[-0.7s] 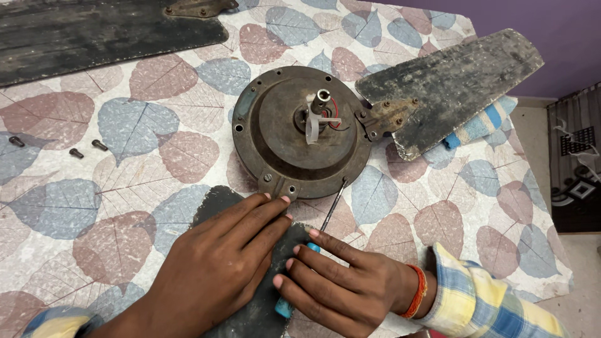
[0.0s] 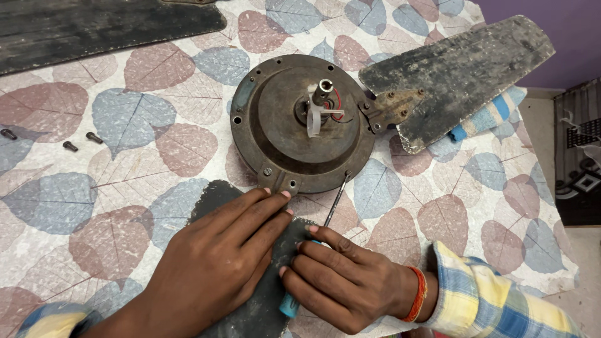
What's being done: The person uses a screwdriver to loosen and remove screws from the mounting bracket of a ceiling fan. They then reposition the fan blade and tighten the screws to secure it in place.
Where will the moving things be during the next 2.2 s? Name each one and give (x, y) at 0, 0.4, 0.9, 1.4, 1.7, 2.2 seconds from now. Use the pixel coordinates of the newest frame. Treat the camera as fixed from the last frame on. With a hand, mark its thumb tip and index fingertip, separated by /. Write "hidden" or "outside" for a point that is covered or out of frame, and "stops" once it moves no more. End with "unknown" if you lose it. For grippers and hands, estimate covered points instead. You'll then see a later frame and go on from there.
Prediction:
screwdriver with blue handle: (316, 242) (318, 243) (307, 238) (322, 248) (333, 232) (362, 212)
right hand: (294, 285)/(289, 268) (293, 282)/(294, 270) (285, 266)/(283, 262) (294, 274)/(300, 271) (305, 257)/(311, 246) (317, 195)/(336, 186)

